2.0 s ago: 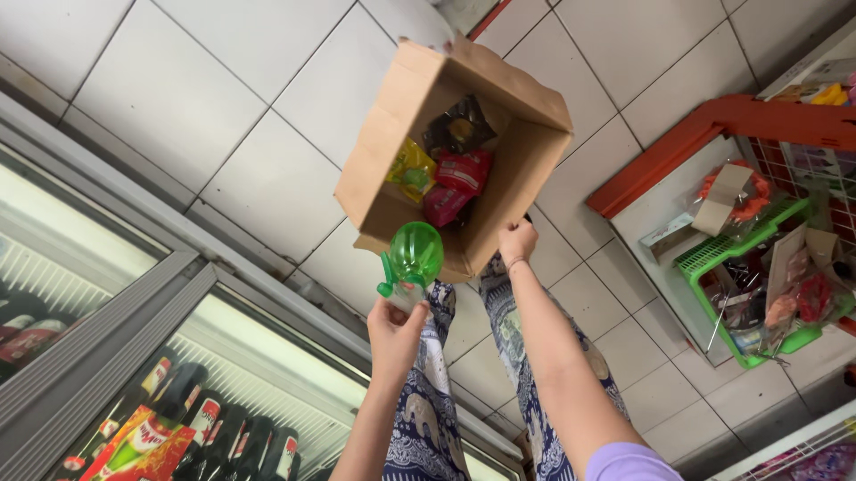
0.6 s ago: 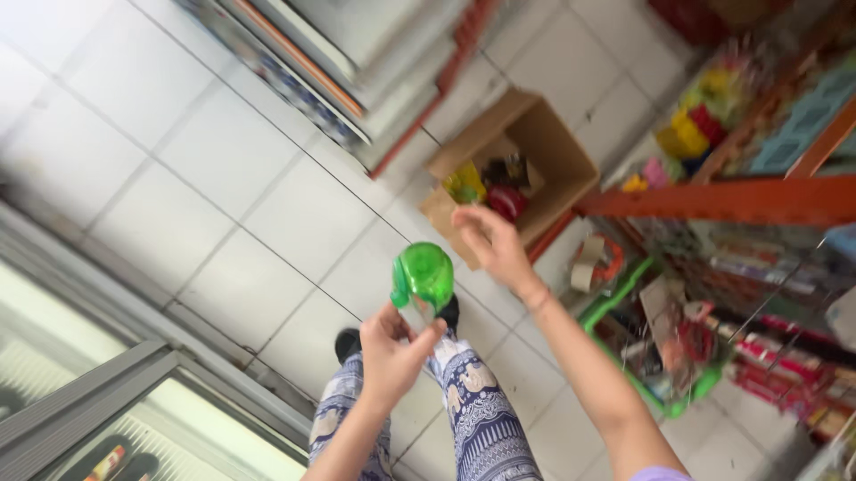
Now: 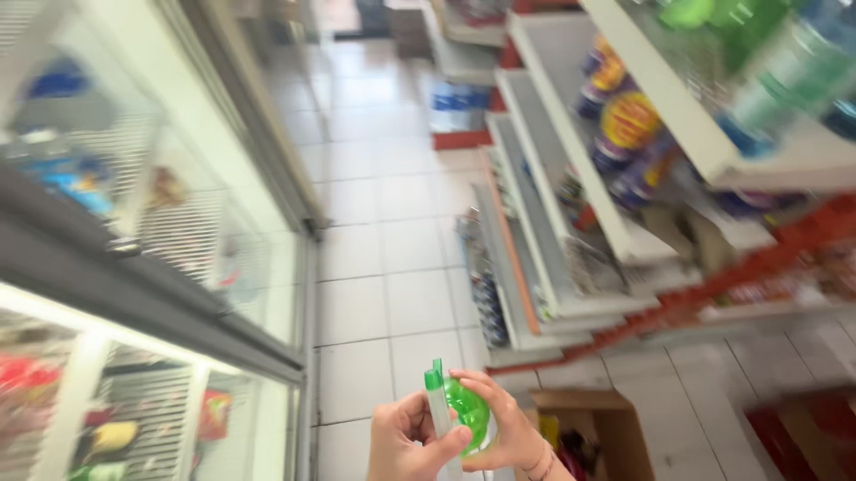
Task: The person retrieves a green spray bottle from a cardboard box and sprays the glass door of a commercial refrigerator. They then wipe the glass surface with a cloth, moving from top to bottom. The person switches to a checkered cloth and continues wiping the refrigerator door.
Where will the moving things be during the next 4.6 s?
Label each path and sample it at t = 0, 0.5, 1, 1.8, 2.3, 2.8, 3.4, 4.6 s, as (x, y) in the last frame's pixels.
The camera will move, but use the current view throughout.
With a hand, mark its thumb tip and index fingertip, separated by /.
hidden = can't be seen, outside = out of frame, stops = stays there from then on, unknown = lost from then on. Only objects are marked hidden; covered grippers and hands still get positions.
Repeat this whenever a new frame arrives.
green spray bottle: (460, 412) outside hidden hidden outside outside outside outside
left hand: (465, 433)/(458, 415) outside unknown
right hand: (461, 461)/(461, 380) outside/(234, 473) outside unknown

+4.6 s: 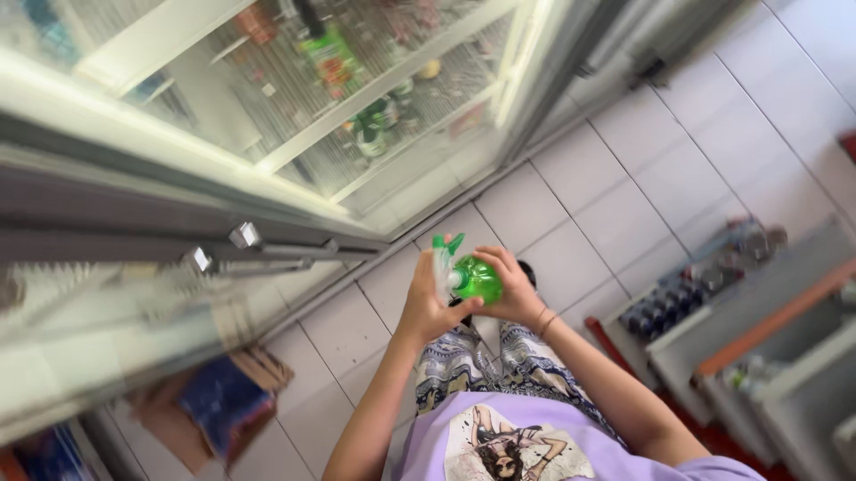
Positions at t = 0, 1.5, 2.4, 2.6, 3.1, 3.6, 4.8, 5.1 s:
green spray bottle: (472, 278) outside outside outside outside outside hidden hidden
left hand: (477, 294)/(448, 242) outside outside outside outside outside outside outside
right hand: (470, 307)/(474, 254) outside outside outside outside outside outside outside

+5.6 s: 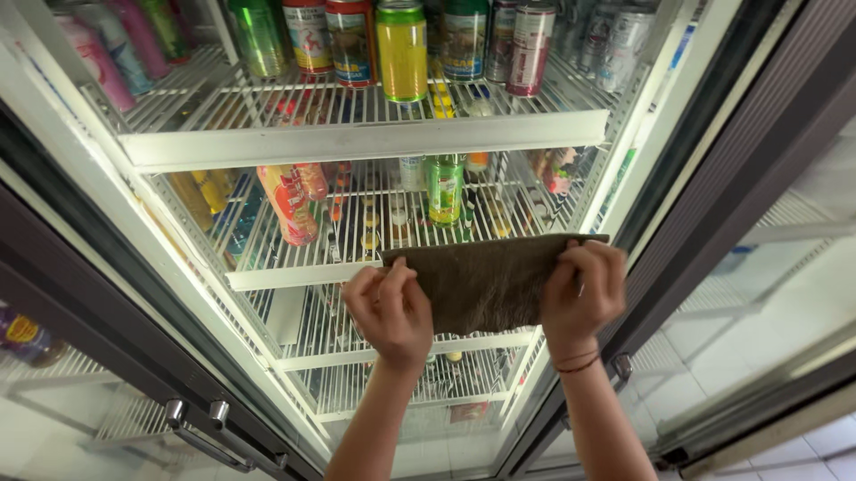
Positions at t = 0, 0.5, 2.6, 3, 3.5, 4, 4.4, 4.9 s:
olive-brown cloth: (488, 283) (515, 237) outside outside outside (270, 327) (274, 153) (336, 317)
left hand: (408, 269)/(408, 265) (504, 252)/(472, 202) outside outside outside (262, 338)/(243, 305) (259, 166)/(238, 108) (330, 316)/(322, 285)
right hand: (569, 248)/(571, 252) (522, 253)/(547, 201) outside outside outside (279, 334)/(278, 298) (280, 173)/(301, 112) (335, 316)/(351, 277)

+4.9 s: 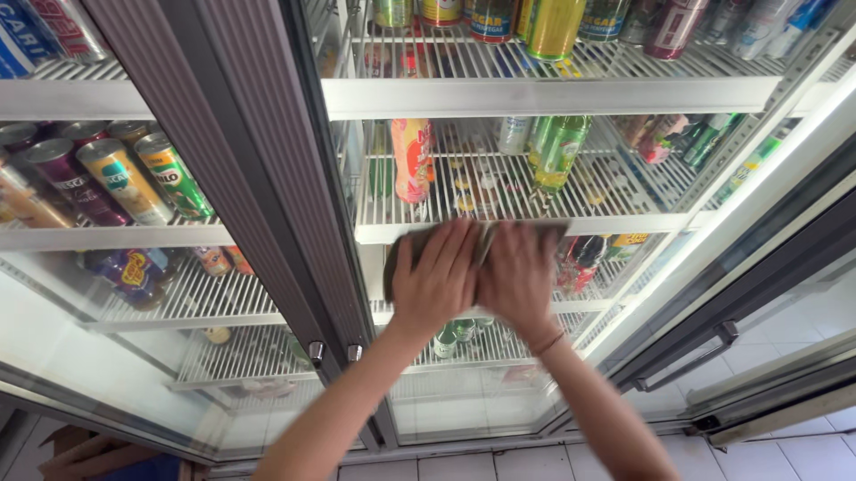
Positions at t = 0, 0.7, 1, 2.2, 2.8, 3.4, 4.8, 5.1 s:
olive-brown cloth: (476, 262) (474, 314) (531, 151) (542, 234) (536, 255) (531, 333) (441, 267) (445, 290)
left hand: (476, 262)/(472, 226) (474, 317)/(467, 289) (527, 170)/(523, 112) (539, 241)/(531, 206) (541, 257)/(534, 231) (529, 329)/(535, 310) (455, 272)/(427, 249) (455, 295)/(439, 269)
right hand: (465, 259)/(494, 220) (483, 323)/(488, 295) (531, 170)/(565, 110) (550, 233)/(573, 192) (555, 261)/(553, 246) (542, 338)/(551, 320) (449, 302)/(462, 272) (446, 309)/(464, 287)

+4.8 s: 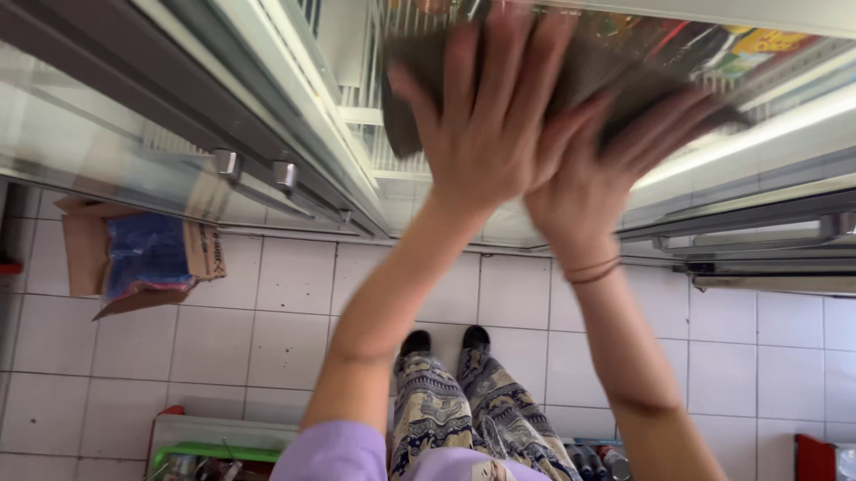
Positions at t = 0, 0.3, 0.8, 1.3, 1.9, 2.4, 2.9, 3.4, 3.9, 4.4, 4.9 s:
olive-brown cloth: (555, 87) (546, 143) (459, 197) (415, 146) (311, 210) (343, 214) (276, 179) (570, 57) (394, 135) (678, 147) (730, 41)
left hand: (587, 115)/(546, 37) (570, 169)/(558, 101) (467, 197)/(462, 163) (428, 176)/(389, 112) (305, 220)/(252, 204) (342, 219)/(303, 213) (312, 185)/(228, 173) (691, 117)/outside (478, 131)/(440, 30) (687, 165)/(798, 177) (825, 66)/outside
right hand: (535, 155)/(596, 111) (527, 169)/(589, 146) (470, 205)/(472, 188) (450, 193)/(455, 161) (340, 220)/(328, 204) (363, 222)/(347, 211) (418, 228)/(420, 203) (622, 254)/(677, 247) (672, 257)/(724, 251) (684, 239)/(727, 231) (606, 246)/(635, 235)

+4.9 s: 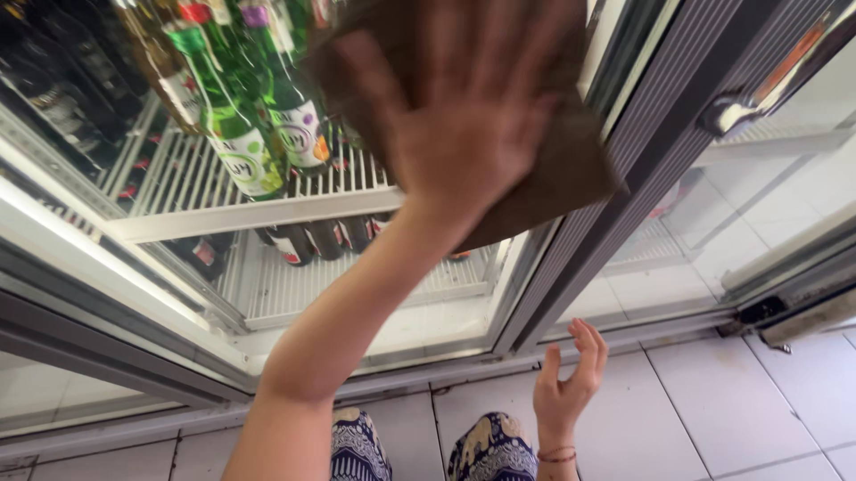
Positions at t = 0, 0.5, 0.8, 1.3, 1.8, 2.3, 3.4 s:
olive-brown cloth: (468, 114) (467, 328) (456, 312) (450, 324) (378, 305) (366, 420) (334, 368)
left hand: (541, 102)/(538, 27) (481, 330)/(515, 325) (469, 308)/(505, 298) (479, 322)/(493, 304) (417, 311)/(418, 293) (401, 416)/(387, 398) (371, 363)/(339, 344)
right hand: (555, 345)/(572, 321) (546, 361)/(558, 338) (531, 370)/(541, 347) (482, 374)/(486, 352) (466, 395)/(464, 375) (452, 416)/(448, 397) (429, 417)/(421, 402)

